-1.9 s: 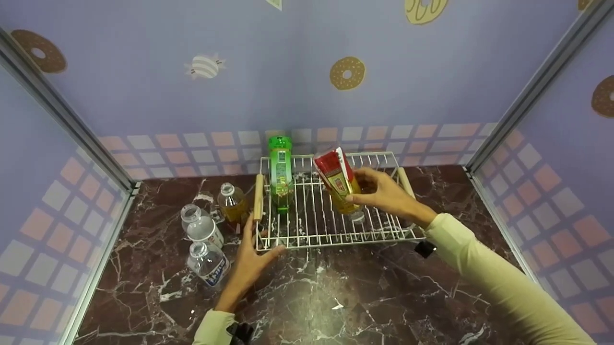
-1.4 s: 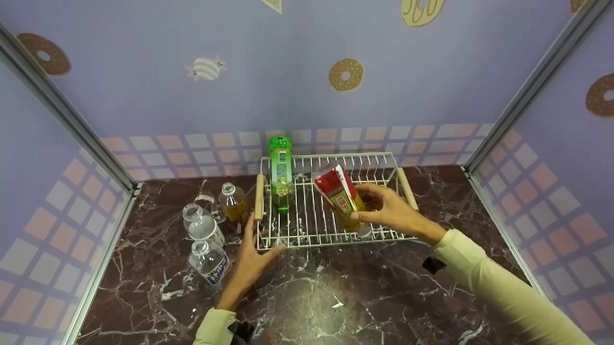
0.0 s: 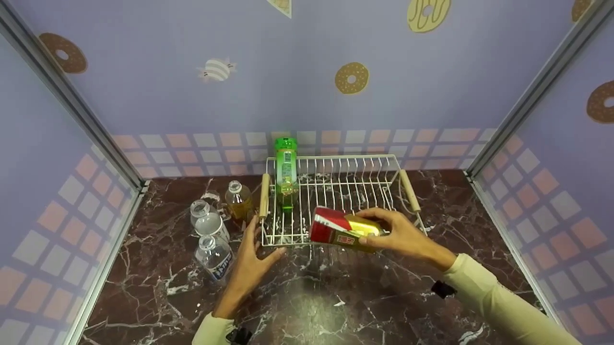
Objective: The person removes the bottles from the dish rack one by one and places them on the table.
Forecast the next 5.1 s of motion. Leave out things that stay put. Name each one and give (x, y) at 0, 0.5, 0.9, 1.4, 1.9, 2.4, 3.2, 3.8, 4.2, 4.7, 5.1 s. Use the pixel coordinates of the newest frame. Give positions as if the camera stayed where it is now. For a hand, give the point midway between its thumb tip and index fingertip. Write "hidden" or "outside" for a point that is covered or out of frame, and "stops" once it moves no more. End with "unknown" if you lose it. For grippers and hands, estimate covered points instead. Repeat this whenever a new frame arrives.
red and gold labeled bottle: (345, 230) (345, 238) (344, 243) (341, 251) (337, 259) (339, 265) (341, 270) (343, 274) (343, 273) stops
left hand: (267, 228) (272, 230) (279, 233) (289, 237) (307, 249) (321, 262) (331, 271) (337, 277) (337, 275) (338, 271) (342, 269)
right hand: (355, 226) (354, 231) (354, 236) (351, 242) (347, 248) (346, 254) (342, 265) (340, 264) (345, 253) (351, 246) (353, 242)

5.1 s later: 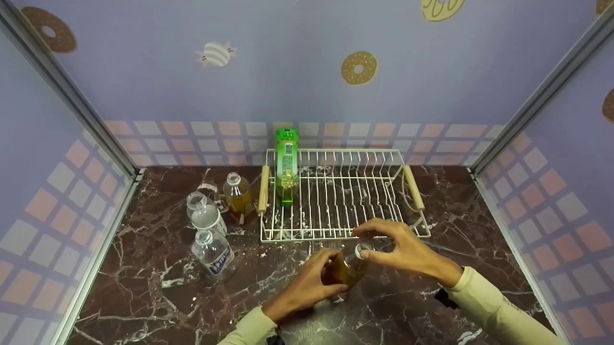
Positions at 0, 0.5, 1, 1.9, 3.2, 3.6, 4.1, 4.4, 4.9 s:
left hand: (342, 267) (349, 265) (352, 267) (352, 265) (309, 259) (297, 256) (281, 243) (272, 233) (269, 224)
right hand: (355, 240) (357, 236) (359, 236) (362, 233) (365, 223) (365, 221) (365, 220) (363, 219) (360, 217)

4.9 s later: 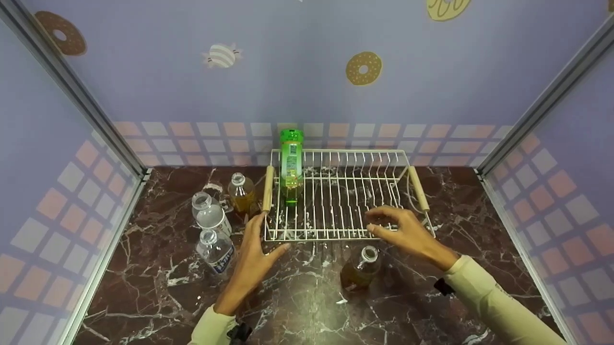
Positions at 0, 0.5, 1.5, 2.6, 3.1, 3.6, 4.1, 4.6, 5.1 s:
right hand: (364, 218) (360, 215) (342, 195) (319, 176) (309, 171) (297, 171) (291, 175) (290, 174) (302, 172)

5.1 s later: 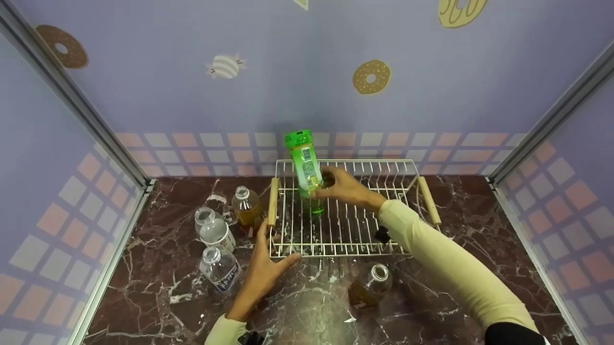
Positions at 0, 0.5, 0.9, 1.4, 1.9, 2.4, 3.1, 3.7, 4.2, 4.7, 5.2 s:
green plastic bottle: (307, 172) (320, 175) (331, 183) (338, 192) (333, 207) (329, 224) (332, 233) (335, 240) (334, 254) (333, 260) (330, 264)
left hand: (280, 231) (280, 231) (280, 231) (279, 231) (279, 231) (280, 231) (277, 231) (273, 234) (277, 236) (305, 255) (319, 264)
right hand: (308, 184) (328, 187) (340, 196) (349, 205) (353, 211) (351, 215) (354, 222) (358, 229) (356, 239) (354, 244) (346, 252)

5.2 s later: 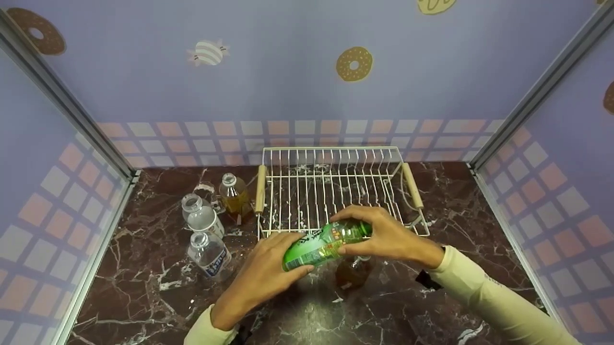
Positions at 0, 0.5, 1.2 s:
green plastic bottle: (316, 245) (317, 251) (308, 257)

